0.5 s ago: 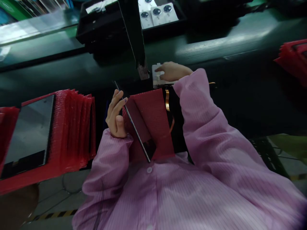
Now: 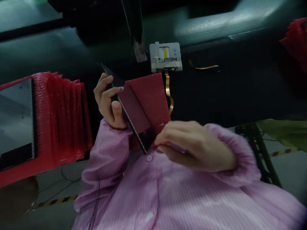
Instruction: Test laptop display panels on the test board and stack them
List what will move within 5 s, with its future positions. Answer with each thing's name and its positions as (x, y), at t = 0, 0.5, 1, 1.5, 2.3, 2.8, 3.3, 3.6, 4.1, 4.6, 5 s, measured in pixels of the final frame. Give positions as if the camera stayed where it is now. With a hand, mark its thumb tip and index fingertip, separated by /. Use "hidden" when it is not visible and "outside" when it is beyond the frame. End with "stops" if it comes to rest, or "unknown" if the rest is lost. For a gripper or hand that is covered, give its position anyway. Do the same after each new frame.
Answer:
display panel with silver back: (131, 110) (133, 112) (134, 114) (132, 112) (129, 110) (130, 107) (150, 109) (149, 91) (140, 111) (142, 111) (137, 115)
red bubble-wrap sleeve: (148, 107) (148, 107) (148, 107) (148, 107) (148, 107) (148, 107) (143, 114) (137, 113) (137, 116) (140, 115) (135, 119)
orange flex ribbon cable: (171, 103) (171, 101) (173, 95) (173, 95) (175, 102) (166, 101) stops
right hand: (161, 146)/(157, 144) (148, 140)/(147, 136) (145, 136)/(150, 137) (146, 137)/(148, 137) (156, 112)/(150, 115) (191, 128)/(199, 106) (157, 130)/(151, 116) (158, 131)/(152, 114) (145, 135)/(140, 121) (155, 116)/(157, 105) (149, 114)/(151, 107)

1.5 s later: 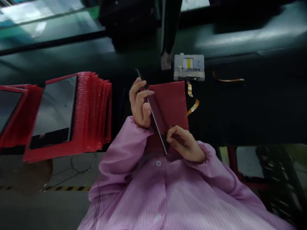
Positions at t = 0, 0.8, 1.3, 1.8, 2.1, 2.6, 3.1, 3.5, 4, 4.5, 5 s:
display panel with silver back: (154, 115) (165, 111) (167, 108) (172, 114) (173, 98) (156, 116) (157, 116) (151, 120) (152, 120) (106, 121) outside
red bubble-wrap sleeve: (168, 114) (168, 114) (168, 114) (164, 118) (155, 117) (155, 119) (157, 119) (151, 123) (152, 124) (112, 138) outside
orange flex ribbon cable: (196, 104) (198, 111) (189, 109) stops
left hand: (145, 108)/(154, 94) (145, 108)/(153, 94) (149, 105)/(158, 91) (152, 119)/(151, 106) (153, 128)/(149, 116) (131, 124)/(133, 116) (141, 126)/(136, 115) (136, 128)/(130, 112) (146, 131)/(141, 111) (88, 133)/(84, 112) outside
right hand: (166, 140)/(167, 141) (180, 117)/(172, 120) (214, 139)/(222, 118) (176, 135)/(172, 121) (181, 136)/(176, 119) (161, 139)/(157, 125) (173, 122)/(175, 112) (167, 119)/(169, 112) (163, 120)/(168, 115) (166, 114)/(168, 110) (166, 116)/(166, 111)

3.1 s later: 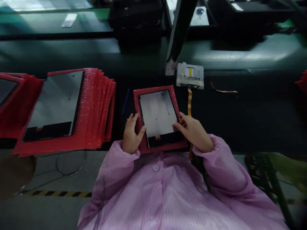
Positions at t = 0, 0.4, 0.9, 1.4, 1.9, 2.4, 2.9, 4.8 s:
display panel with silver back: (159, 118) (155, 120) (156, 120) (125, 113) outside (57, 105) stops
red bubble-wrap sleeve: (159, 120) (155, 123) (156, 124) (126, 130) outside (61, 110) stops
left hand: (144, 126)/(139, 114) (140, 127)/(134, 111) (152, 130)/(146, 111) (99, 126)/(94, 106) outside (35, 114)/(31, 109) (25, 128)/(27, 130) unknown
right hand: (175, 124)/(177, 115) (170, 121)/(170, 115) (166, 121)/(170, 117) (171, 115)/(170, 112) (170, 118)/(168, 113) (171, 117)/(168, 113) (169, 118)/(168, 113) (169, 118)/(168, 116)

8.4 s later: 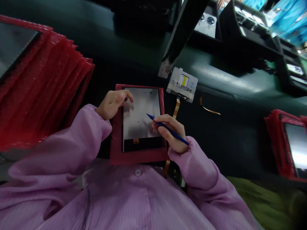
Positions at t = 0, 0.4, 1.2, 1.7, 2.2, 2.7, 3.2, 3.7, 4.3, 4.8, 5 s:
orange flex ribbon cable: (175, 116) (175, 116) (175, 116) (175, 116) (175, 116) (175, 116) (171, 139) (171, 138) (185, 133) (166, 120) (166, 122)
blue marker pen: (168, 129) (160, 139) (166, 134) (165, 138) (164, 148) (166, 147) (103, 86) (92, 92) stops
left hand: (129, 96)/(133, 105) (131, 101)/(136, 105) (140, 117)/(144, 117) (144, 128)/(149, 122) (148, 139)/(151, 127) (152, 138)/(156, 129) (97, 99)/(99, 87) (134, 147)/(124, 121) (133, 143)/(129, 121) (138, 146)/(137, 131) (137, 148)/(138, 138)
right hand: (158, 129)/(152, 123) (145, 134)/(153, 139) (154, 130)/(153, 129) (159, 134)/(153, 131) (154, 142)/(148, 133) (157, 140)/(150, 123) (169, 140)/(167, 132) (161, 174)/(161, 175) (173, 155)/(167, 144) (141, 133)/(142, 131) (142, 135)/(142, 133)

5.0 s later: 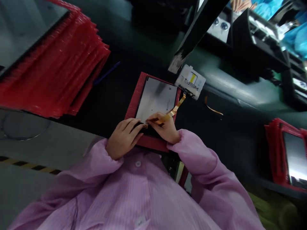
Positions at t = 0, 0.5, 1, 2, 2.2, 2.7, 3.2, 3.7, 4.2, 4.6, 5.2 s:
orange flex ribbon cable: (173, 112) (184, 115) (171, 111) (168, 111) (167, 111) stops
left hand: (141, 133)/(143, 124) (142, 132)/(146, 126) (141, 133)/(143, 127) (141, 134)/(142, 127) (141, 134)/(142, 127) (141, 133)/(142, 127) (141, 134)/(142, 127) (142, 137)/(144, 127) (144, 140)/(146, 126) stops
right hand: (148, 121)/(147, 121) (151, 122)/(149, 122) (150, 124)/(147, 122) (149, 124)/(145, 123) (149, 124)/(145, 123) (149, 125)/(145, 124) (149, 125)/(144, 125) (149, 125)/(145, 126) (149, 125)/(144, 125) (149, 125)/(144, 125) (154, 123)/(147, 121)

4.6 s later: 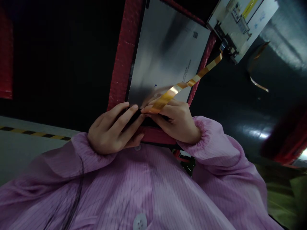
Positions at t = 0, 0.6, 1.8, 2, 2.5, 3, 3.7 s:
display panel with silver back: (167, 61) (167, 61) (167, 61) (165, 79) (230, 87) (218, 91) (182, 103)
red bubble-wrap sleeve: (160, 66) (160, 66) (160, 66) (160, 66) (142, 95) (140, 99) (140, 99)
left hand: (143, 134)/(145, 115) (143, 132)/(144, 113) (130, 131)/(136, 111) (102, 132)/(120, 109) (121, 120)/(126, 93) unknown
right hand: (150, 115)/(142, 112) (159, 109)/(147, 106) (139, 131)/(160, 100) (139, 130)/(160, 100) (191, 135)/(195, 119) unknown

